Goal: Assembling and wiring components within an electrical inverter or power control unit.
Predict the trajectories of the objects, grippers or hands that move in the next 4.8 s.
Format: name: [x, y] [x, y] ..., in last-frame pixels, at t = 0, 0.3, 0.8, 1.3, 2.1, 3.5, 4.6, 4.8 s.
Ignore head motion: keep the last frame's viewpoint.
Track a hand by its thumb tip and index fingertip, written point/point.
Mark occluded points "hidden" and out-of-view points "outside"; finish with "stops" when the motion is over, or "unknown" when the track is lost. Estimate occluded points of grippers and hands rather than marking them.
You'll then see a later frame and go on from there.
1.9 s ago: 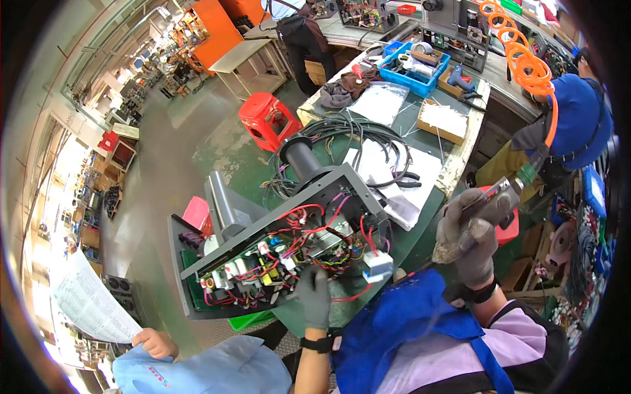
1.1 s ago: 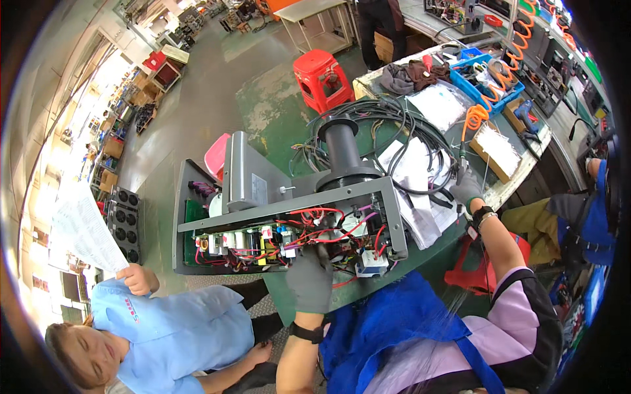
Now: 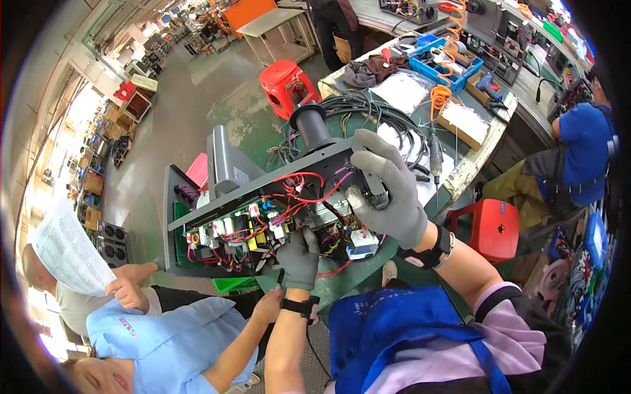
white and blue circuit breaker: [362, 244] [362, 244] [362, 244] [362, 244] [362, 244] [360, 251] [334, 256] [322, 264]
left hand: [309, 228]/[304, 234] [303, 227]/[300, 227] [307, 226]/[301, 239] [309, 269]/[310, 269] [302, 250]/[309, 246] [336, 275]/[338, 265] [297, 253]/[297, 247] [311, 260]/[304, 253]
right hand: [353, 192]/[357, 160] [351, 189]/[354, 158] [351, 190]/[354, 161] [367, 280]/[363, 265] [352, 268]/[351, 266] [337, 246]/[337, 239] [327, 261]/[331, 252] [326, 261]/[330, 254]

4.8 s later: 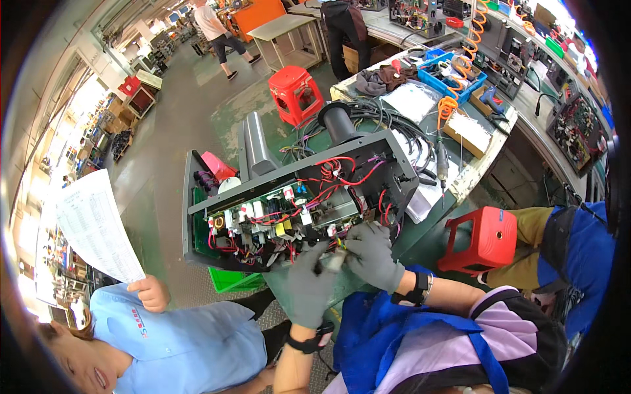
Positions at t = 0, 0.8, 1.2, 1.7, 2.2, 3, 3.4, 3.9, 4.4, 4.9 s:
white and blue circuit breaker: [337, 260] hidden hidden [377, 239] stops
left hand: [330, 254]/[322, 248] [324, 230]/[318, 239] [322, 231]/[314, 238] [319, 233]/[312, 238] [316, 235]/[311, 240] [323, 235]/[313, 238] [323, 234]/[310, 241] [316, 242]/[309, 233] [324, 233]/[315, 229] [313, 283]/[324, 281]
right hand: [344, 256]/[348, 249] [348, 257]/[348, 247] [353, 266]/[349, 253] [403, 170]/[404, 138] [353, 139]/[334, 138] [361, 146]/[332, 147] [362, 147]/[333, 145] [362, 147]/[332, 146] [370, 143]/[340, 146] [440, 198]/[434, 192]

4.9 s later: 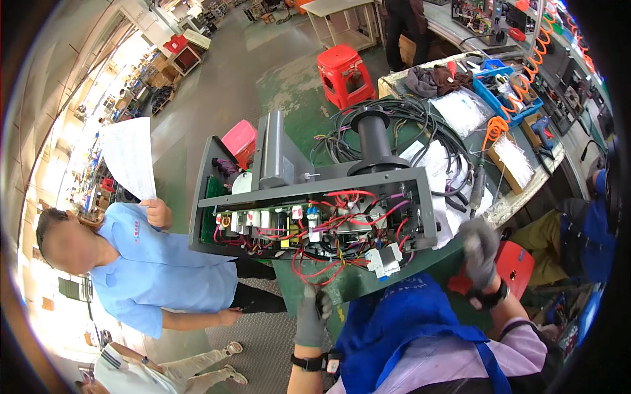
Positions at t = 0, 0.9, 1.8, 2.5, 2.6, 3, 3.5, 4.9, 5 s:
white and blue circuit breaker: [385, 260] [385, 256] [378, 265] [404, 268] [400, 268] [390, 270] [390, 262] [410, 224] [404, 224]
left hand: [314, 286]/[326, 286] [308, 236]/[316, 235] [371, 265]/[371, 253] [395, 295]/[385, 278] [379, 293]/[367, 277] [365, 273]/[354, 256] [373, 265]/[360, 253] [360, 234]/[350, 211] [354, 229]/[344, 210]
right hand: [462, 239]/[459, 228] [405, 245]/[386, 246] [414, 240]/[377, 252] [388, 301]/[395, 280] [386, 303]/[395, 286] [381, 307]/[386, 288] [382, 301]/[378, 285] [392, 264]/[407, 213] [391, 264]/[408, 212]

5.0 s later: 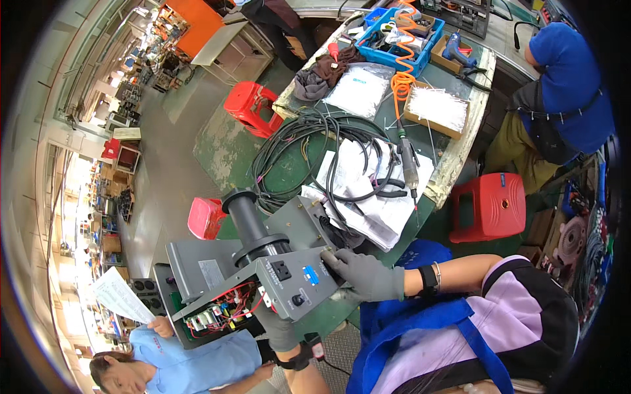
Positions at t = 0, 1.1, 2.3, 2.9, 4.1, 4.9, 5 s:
pneumatic screwdriver with orange coiled hose: [408, 164] [414, 161] [370, 313] [403, 285] [440, 174] [416, 181] [415, 183]
white and blue circuit breaker: [309, 275] [320, 270] [283, 297] [283, 297] [299, 287] [310, 277] [311, 276]
left hand: [277, 290]/[269, 273] [327, 311]/[313, 302] [329, 303]/[335, 294] [335, 306]/[349, 301] [308, 301]/[278, 282] [295, 301]/[278, 281] [294, 299]/[281, 280]
right hand: [334, 296]/[323, 248] [406, 150]/[413, 143] [389, 311]/[387, 265] [419, 287]/[416, 237] [450, 158]/[439, 128] [418, 180]/[412, 151] [415, 184]/[410, 154]

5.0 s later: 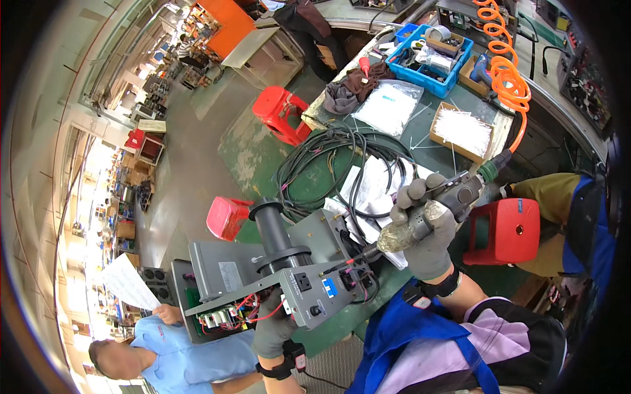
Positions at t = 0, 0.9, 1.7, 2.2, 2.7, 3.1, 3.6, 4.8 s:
pneumatic screwdriver with orange coiled hose: [434, 213] [436, 225] hidden outside outside [481, 346] [461, 367] [342, 311]
left hand: [308, 307]/[297, 288] [292, 287]/[299, 278] [357, 323]/[363, 309] [341, 320]/[358, 317] [333, 330]/[358, 326] [313, 330]/[312, 310] [314, 305]/[283, 283] [341, 290]/[305, 278]
right hand: [434, 211]/[432, 181] [417, 199]/[417, 177] [463, 292]/[465, 248] [465, 289]/[466, 239] [474, 261]/[469, 216] [468, 238]/[467, 205] [462, 238]/[459, 209] [470, 213]/[461, 202]

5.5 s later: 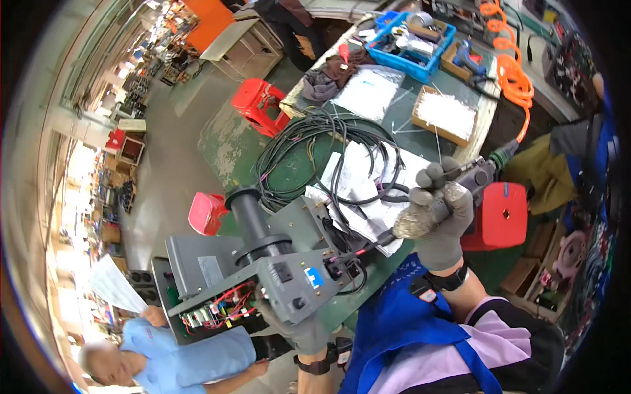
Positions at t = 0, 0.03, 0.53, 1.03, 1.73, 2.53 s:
pneumatic screwdriver with orange coiled hose: [444, 201] [458, 174] [446, 139] [420, 107] [384, 141] [382, 146]
left hand: [268, 304]/[262, 276] [265, 305]/[260, 275] [297, 250]/[278, 229] [382, 271]/[328, 284] [317, 306]/[307, 295] [312, 281]/[303, 275]
right hand: [453, 187]/[448, 161] [448, 187]/[444, 159] [419, 173]/[413, 152] [416, 104]/[420, 88] [411, 145]/[411, 123] [451, 279]/[458, 263]

